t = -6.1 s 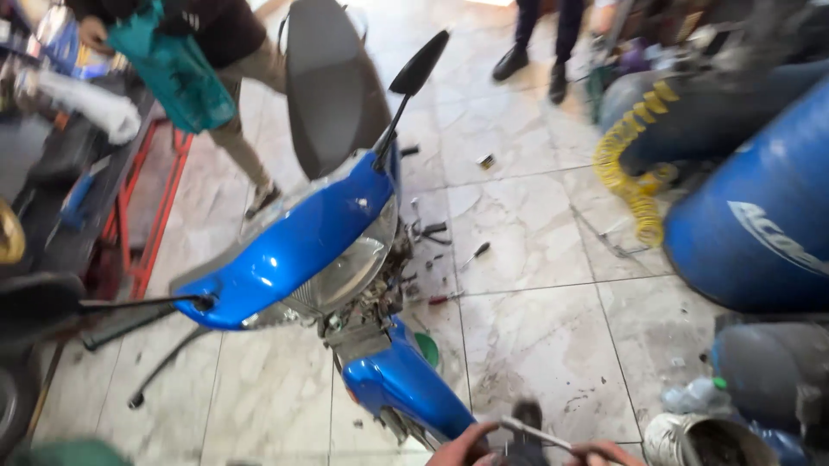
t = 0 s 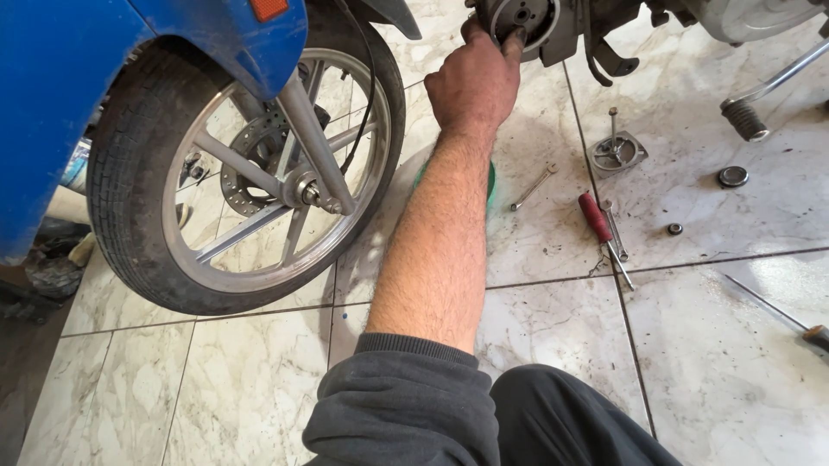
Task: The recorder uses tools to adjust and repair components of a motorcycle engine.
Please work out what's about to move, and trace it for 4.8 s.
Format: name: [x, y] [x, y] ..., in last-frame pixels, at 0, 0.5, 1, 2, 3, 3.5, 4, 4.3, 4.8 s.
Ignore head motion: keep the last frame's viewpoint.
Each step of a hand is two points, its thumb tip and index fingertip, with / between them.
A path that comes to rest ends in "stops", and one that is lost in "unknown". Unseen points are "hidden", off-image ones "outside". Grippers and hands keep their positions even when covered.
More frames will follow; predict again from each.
red-handled screwdriver: [604, 236] [604, 236] [604, 236] [718, 279] [593, 100] [586, 100] [576, 93] [679, 268] [740, 319]
left hand: [517, 40]/[476, 39] [520, 59]/[500, 70] [514, 65]/[494, 64] [541, 65]/[507, 68] [534, 53]/[484, 51] [537, 48]/[486, 47] [537, 57]/[486, 51] [527, 77]/[478, 70] [468, 217]/[466, 216]

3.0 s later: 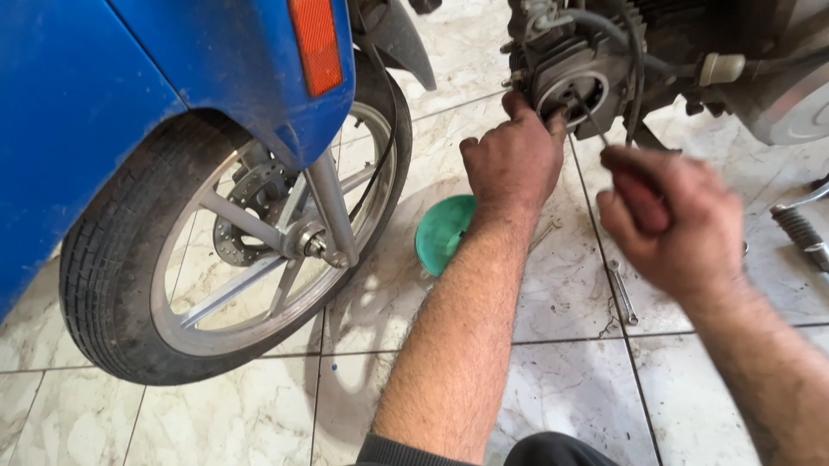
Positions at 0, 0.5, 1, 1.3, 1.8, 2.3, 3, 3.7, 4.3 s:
red-handled screwdriver: [624, 175] [623, 178] [613, 170] [689, 340] [727, 380] [722, 367] [722, 367] [722, 367] hidden
dark round cam sprocket: hidden hidden hidden hidden hidden [505, 302] [603, 412] [622, 205] [634, 102]
left hand: [559, 118]/[504, 107] [562, 113]/[506, 103] [561, 121]/[505, 107] [547, 138]/[493, 122] [460, 258]/[457, 256] [515, 306]/[517, 301] [564, 433]/[587, 416] [573, 177]/[575, 193] [499, 202]/[506, 200]
right hand: [606, 198]/[616, 154] [607, 207]/[624, 158] [600, 201]/[606, 147] [675, 364]/[683, 316] [725, 422]/[736, 371] [676, 439]/[674, 409] outside/[575, 395] [587, 210]/[601, 185] [604, 106]/[621, 94]

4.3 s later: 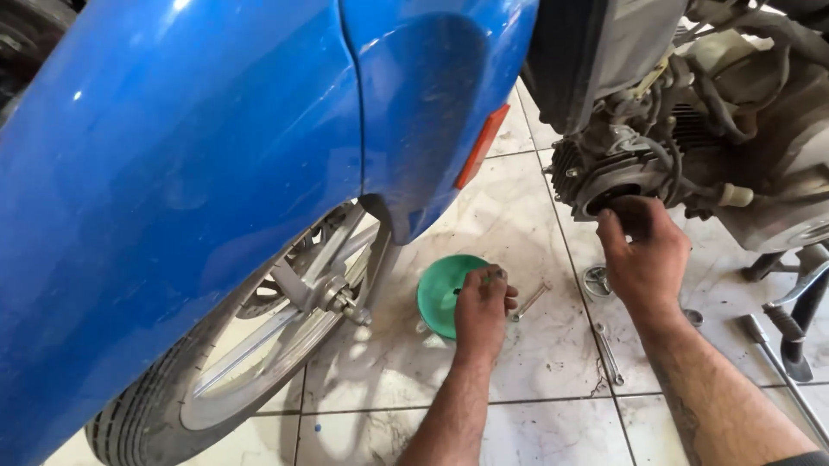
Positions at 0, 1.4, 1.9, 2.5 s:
dark round cam sprocket: [628, 216] [631, 216] [619, 211] [617, 199]
left hand: [501, 278]/[503, 275] [518, 287]/[517, 287] [458, 294]/[448, 279] [470, 287]/[461, 283]
right hand: [605, 215]/[617, 207] [607, 207]/[602, 217] [592, 209]/[601, 215] [599, 200]/[613, 202]

